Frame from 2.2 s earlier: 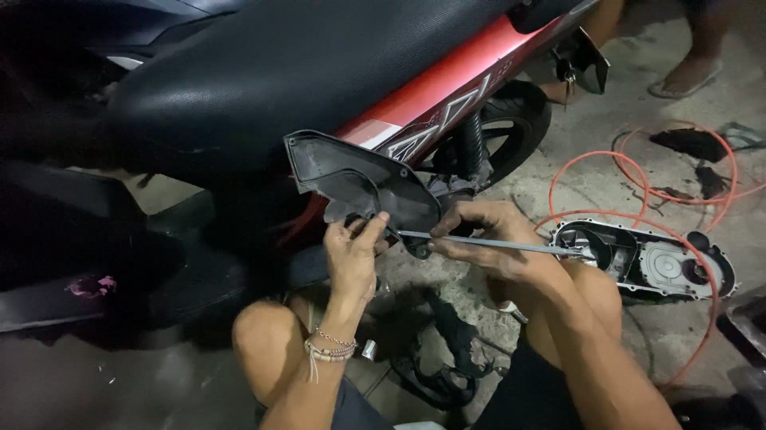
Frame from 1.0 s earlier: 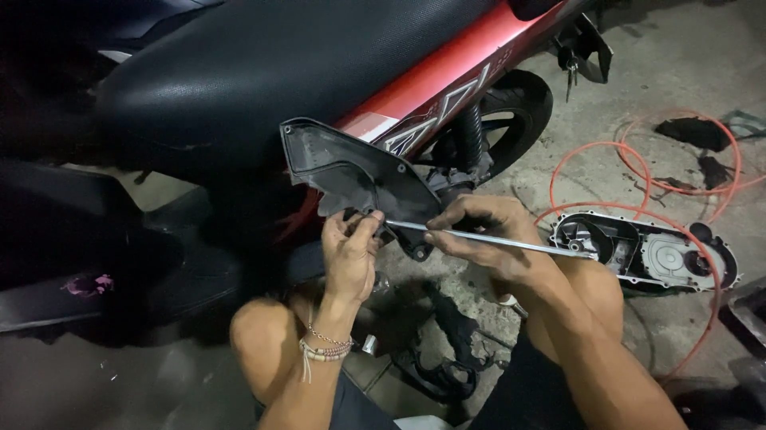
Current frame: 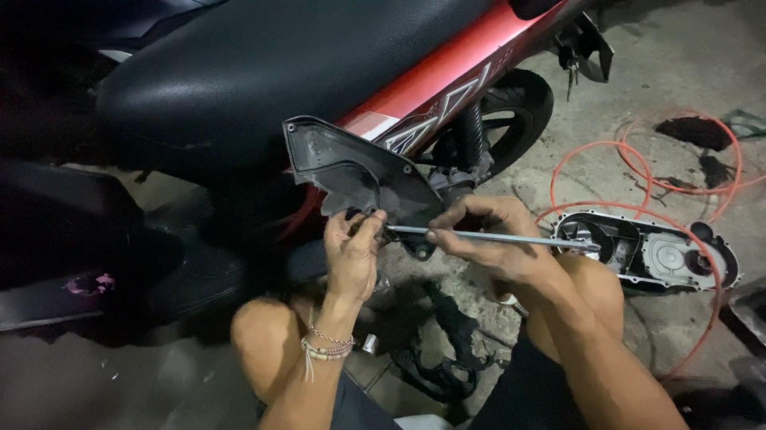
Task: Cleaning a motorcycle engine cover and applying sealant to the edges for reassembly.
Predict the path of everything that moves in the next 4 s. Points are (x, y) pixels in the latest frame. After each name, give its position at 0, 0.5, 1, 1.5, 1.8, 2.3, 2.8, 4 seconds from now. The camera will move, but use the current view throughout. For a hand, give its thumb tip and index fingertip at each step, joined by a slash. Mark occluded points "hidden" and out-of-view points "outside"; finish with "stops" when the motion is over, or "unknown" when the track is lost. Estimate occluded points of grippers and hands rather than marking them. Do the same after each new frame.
black plastic engine cover: (364, 179) (359, 179) (353, 177) (335, 184) (331, 182) (332, 184) (318, 198) (354, 192)
long metal screwdriver shaft: (493, 238) (489, 242) (505, 233) (420, 257) (427, 259) (422, 261) (420, 276) (458, 223)
left hand: (388, 206)/(366, 206) (389, 199)/(365, 201) (381, 202)/(361, 198) (364, 219)/(366, 229) (365, 216)/(371, 241) (370, 220)/(352, 204) (362, 214)/(360, 241) (383, 216)/(376, 265)
right hand: (435, 233)/(437, 228) (429, 239)/(432, 237) (473, 207)/(446, 211) (392, 239)/(396, 238) (399, 234)/(398, 230) (400, 237)/(392, 238) (394, 263)/(391, 255) (421, 233)/(446, 189)

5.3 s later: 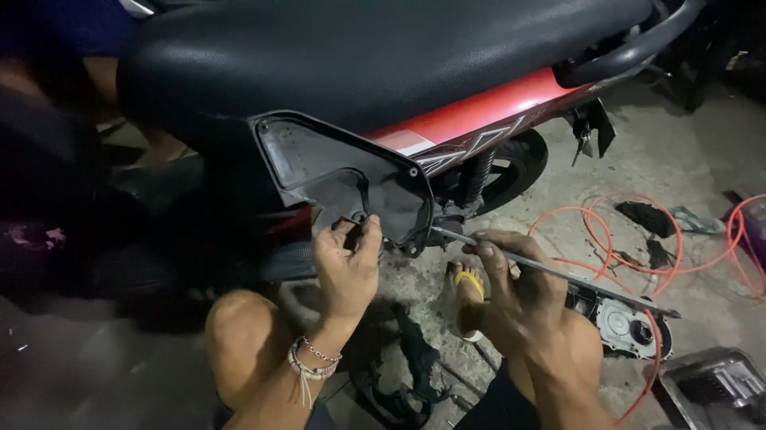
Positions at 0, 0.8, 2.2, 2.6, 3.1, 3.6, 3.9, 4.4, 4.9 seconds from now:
black plastic engine cover: (349, 179) (351, 182) (345, 186) (348, 184) (343, 186) (362, 190) (363, 189) (370, 192) (371, 197)
long metal screwdriver shaft: (553, 271) (539, 286) (550, 302) (526, 294) (544, 301) (544, 298) (530, 303) (531, 315) (484, 268)
left hand: (375, 224)/(374, 237) (376, 222)/(378, 266) (376, 224)/(369, 252) (377, 221)/(379, 265) (369, 219)/(371, 264) (385, 234)/(365, 246) (386, 235)/(378, 244) (390, 237)/(378, 238) (378, 247)/(377, 238)
right hand: (481, 256)/(484, 241) (463, 254)/(467, 253) (480, 257)/(491, 257) (445, 253)/(452, 254) (473, 256)/(468, 267) (465, 264)/(461, 275) (447, 272)/(448, 275) (470, 269)/(460, 258) (427, 254)/(480, 229)

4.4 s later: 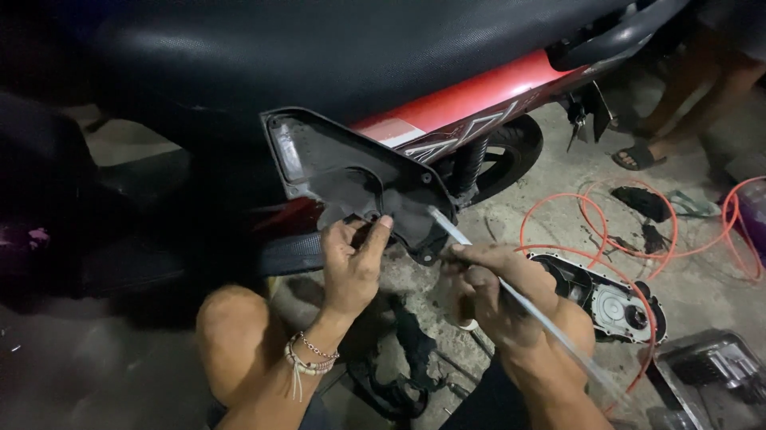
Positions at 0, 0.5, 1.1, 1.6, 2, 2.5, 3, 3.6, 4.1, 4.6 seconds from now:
black plastic engine cover: (361, 182) (363, 187) (369, 190) (384, 192) (389, 190) (404, 184) (411, 183) (441, 249) (449, 298) (400, 328)
long metal screwdriver shaft: (527, 305) (478, 257) (474, 258) (465, 249) (477, 251) (488, 252) (491, 251) (554, 259) (549, 356) (489, 407)
left hand: (383, 228)/(371, 229) (371, 238)/(370, 228) (394, 222)/(381, 269) (400, 236)/(387, 230) (407, 235)/(397, 210) (413, 230)/(409, 237) (414, 235)/(409, 237) (409, 268)/(368, 268) (366, 252)/(378, 232) (350, 347)/(352, 325)
right hand: (465, 259)/(454, 248) (421, 244)/(474, 218) (417, 243)/(471, 211) (418, 238)/(469, 207) (430, 247)/(475, 208) (452, 227)/(480, 200) (452, 228)/(476, 205) (482, 224)/(478, 217) (504, 309)/(492, 283) (453, 360)/(453, 349)

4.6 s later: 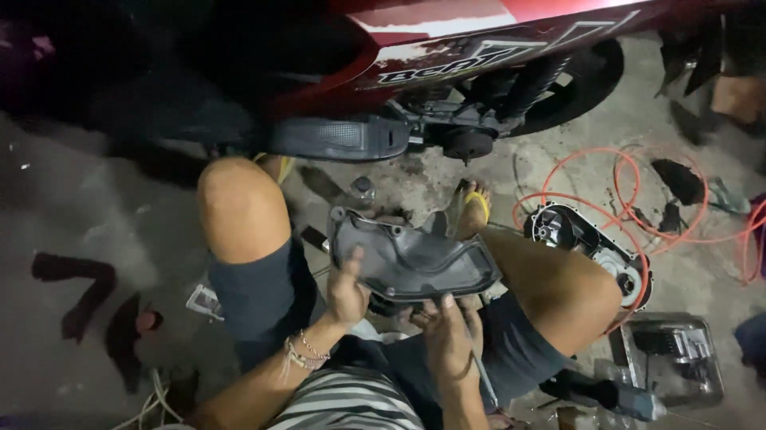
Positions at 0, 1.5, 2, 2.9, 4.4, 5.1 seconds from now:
black plastic engine cover: (409, 259) (344, 280) (353, 264) (354, 277) (367, 284) (364, 280)
long metal screwdriver shaft: (476, 356) (421, 311) (390, 314) (395, 316) (404, 285) (441, 283)
left hand: (355, 263)/(362, 243) (328, 208)/(336, 202) (343, 211)/(347, 206) (351, 211)/(347, 207) (367, 247)/(376, 249) (336, 231)/(342, 224)
right hand: (453, 304)/(454, 295) (381, 278)/(381, 270) (362, 277)/(367, 274) (372, 270)/(375, 269) (364, 262)/(381, 249) (412, 244)/(409, 242)

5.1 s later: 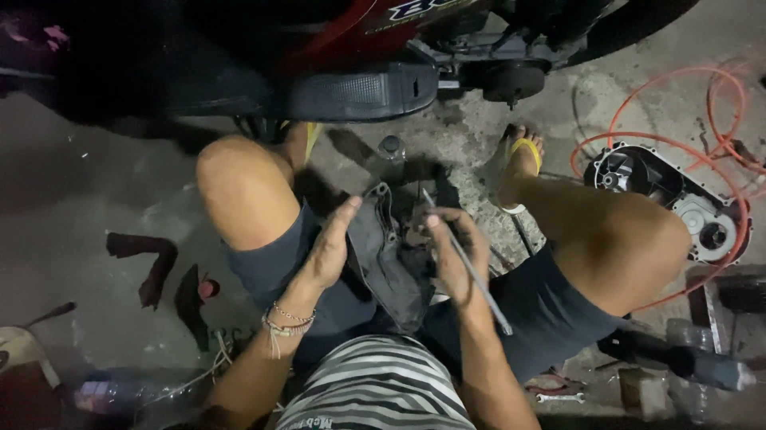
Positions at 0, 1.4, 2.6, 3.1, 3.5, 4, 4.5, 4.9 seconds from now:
black plastic engine cover: (385, 257) (384, 228) (392, 233) (388, 234) (391, 235) (394, 234) (388, 187) (434, 146)
long metal screwdriver shaft: (466, 260) (471, 273) (469, 306) (462, 308) (463, 303) (464, 290) (492, 174) (469, 202)
left hand: (351, 207)/(362, 199) (370, 249)/(365, 214) (375, 257)/(376, 218) (389, 255)/(357, 208) (384, 256)/(366, 220) (384, 251)/(363, 212) (395, 187)/(377, 144) (434, 126)/(434, 90)
right hand: (431, 218)/(430, 215) (440, 244)/(444, 229) (424, 273)/(421, 271) (420, 276)/(416, 270) (420, 272)/(414, 266) (426, 273)/(418, 265) (462, 213)/(461, 216) (440, 220)/(441, 221)

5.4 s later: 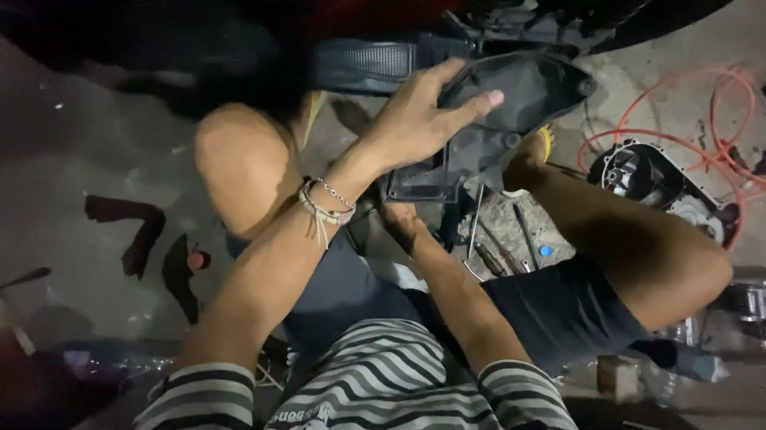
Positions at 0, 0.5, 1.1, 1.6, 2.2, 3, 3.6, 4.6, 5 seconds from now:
black plastic engine cover: (491, 125) (493, 123) (488, 121) (486, 126) (484, 133) (473, 134) (471, 122) (472, 103) (477, 99)
left hand: (495, 106)/(470, 68) (498, 102)/(469, 64) (493, 104)/(460, 66) (481, 104)/(464, 84) (480, 113)/(466, 101) (468, 110)/(459, 97) (468, 102)/(454, 82) (469, 87)/(453, 59) (479, 84)/(453, 49)
right hand: (391, 197)/(393, 198) (387, 201)/(389, 203) (388, 202)/(390, 205) (373, 206)/(376, 209) (367, 204)/(370, 209) (365, 200)/(371, 204) (380, 210)/(388, 209) (396, 204)/(401, 194) (416, 212)/(418, 201)

